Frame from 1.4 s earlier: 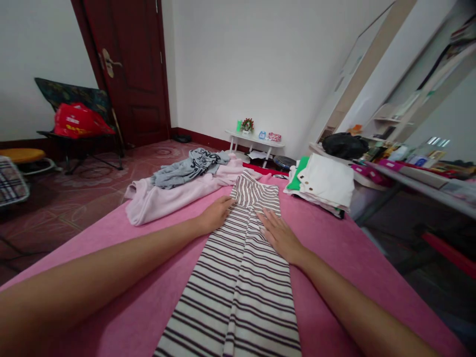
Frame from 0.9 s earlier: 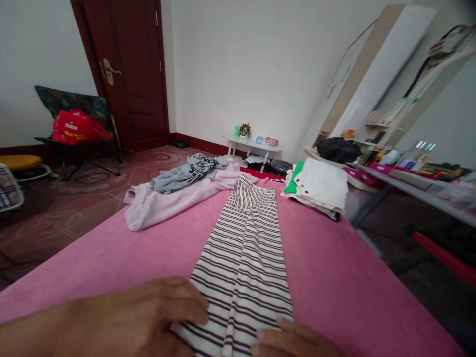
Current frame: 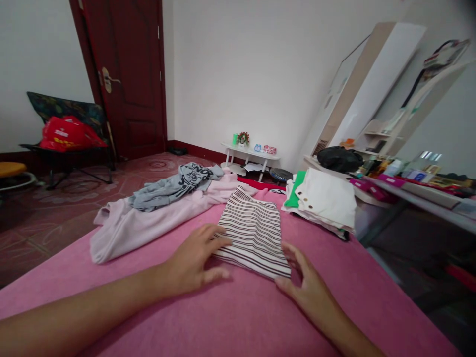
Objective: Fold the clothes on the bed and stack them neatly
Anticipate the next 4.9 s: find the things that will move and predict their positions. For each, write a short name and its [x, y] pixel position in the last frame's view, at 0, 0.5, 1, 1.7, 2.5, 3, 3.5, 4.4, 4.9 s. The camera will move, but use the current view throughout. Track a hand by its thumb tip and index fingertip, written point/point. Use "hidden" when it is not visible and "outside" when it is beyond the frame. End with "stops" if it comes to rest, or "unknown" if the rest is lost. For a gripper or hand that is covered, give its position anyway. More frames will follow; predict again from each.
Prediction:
black-and-white striped top: [251, 233] [247, 318] [238, 330] [241, 312] [258, 229] [259, 243] [256, 242] [253, 239] [258, 283]
left hand: [228, 269]/[234, 243] outside [223, 274]/[229, 245] [233, 229]/[227, 226] [224, 242]/[233, 241] [214, 242]/[226, 244] [232, 235]/[216, 242] [226, 237]/[218, 227] [226, 240]/[225, 244]
right hand: [280, 275]/[281, 249] outside [283, 288]/[280, 269] [278, 243]/[280, 245] [288, 261]/[278, 256] [301, 259]/[290, 254] [290, 251]/[288, 250] [279, 261]/[286, 247] [299, 267]/[296, 267]

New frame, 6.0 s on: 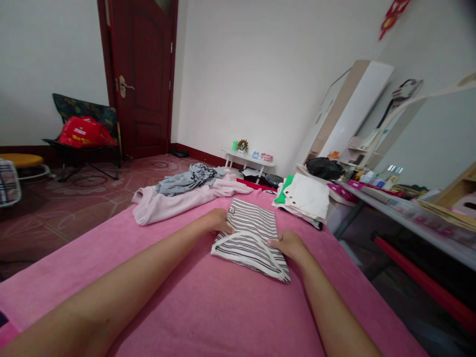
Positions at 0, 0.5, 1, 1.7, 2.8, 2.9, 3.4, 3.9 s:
black-and-white striped top: [251, 239] [263, 245] [260, 251] [269, 238] [304, 197] [307, 195] stops
left hand: [233, 232]/[226, 230] [264, 223]/[267, 231] [249, 224]/[252, 210] [248, 209]/[246, 200] [252, 222]/[253, 213] [252, 222]/[253, 213] [252, 224]/[253, 216] [233, 212]/[233, 202]

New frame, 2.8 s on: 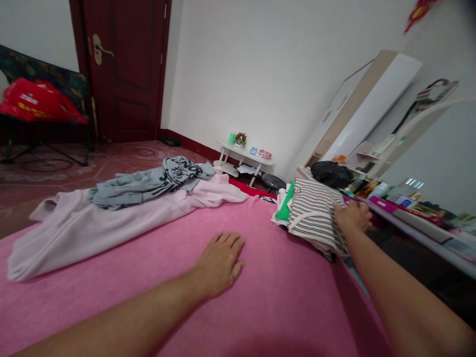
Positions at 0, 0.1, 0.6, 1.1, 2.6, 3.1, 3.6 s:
black-and-white striped top: [315, 214] [328, 219] stops
gray printed T-shirt: [152, 182] [152, 182] [152, 182] [152, 182] [236, 295] [261, 283] [238, 271]
left hand: [244, 260]/[246, 242] [244, 261]/[246, 242] [243, 266]/[246, 247] [213, 247]/[216, 226] [245, 290]/[247, 270] [202, 235]/[201, 222] [202, 237]/[201, 227]
right hand: [335, 204]/[346, 202] [321, 206]/[329, 200] [250, 245]/[247, 234] [246, 261]/[246, 246] [276, 263]/[273, 268] [376, 278]/[360, 255] [238, 336]/[242, 283]

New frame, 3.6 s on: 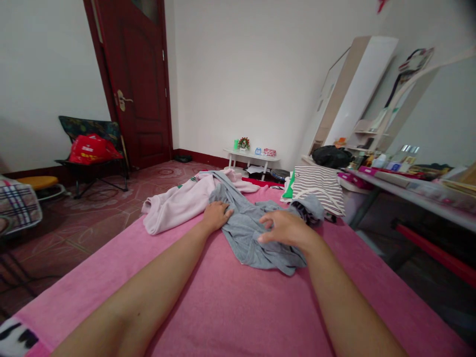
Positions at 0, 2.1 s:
gray printed T-shirt: [260, 233] [278, 240]
left hand: [233, 210]/[230, 207] [240, 224]/[231, 203]
right hand: [262, 240]/[261, 223] [310, 194]/[321, 187]

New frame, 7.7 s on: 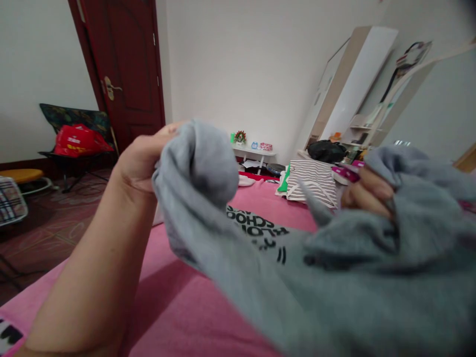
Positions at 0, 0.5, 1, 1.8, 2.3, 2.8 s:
gray printed T-shirt: [312, 263] [251, 208] [247, 213] [251, 213] [254, 203] [244, 247]
left hand: [187, 144]/[184, 146] [197, 171]/[189, 163] [228, 185]/[224, 180] [230, 234]/[240, 222] [229, 180]/[228, 185] [135, 102]/[180, 130]

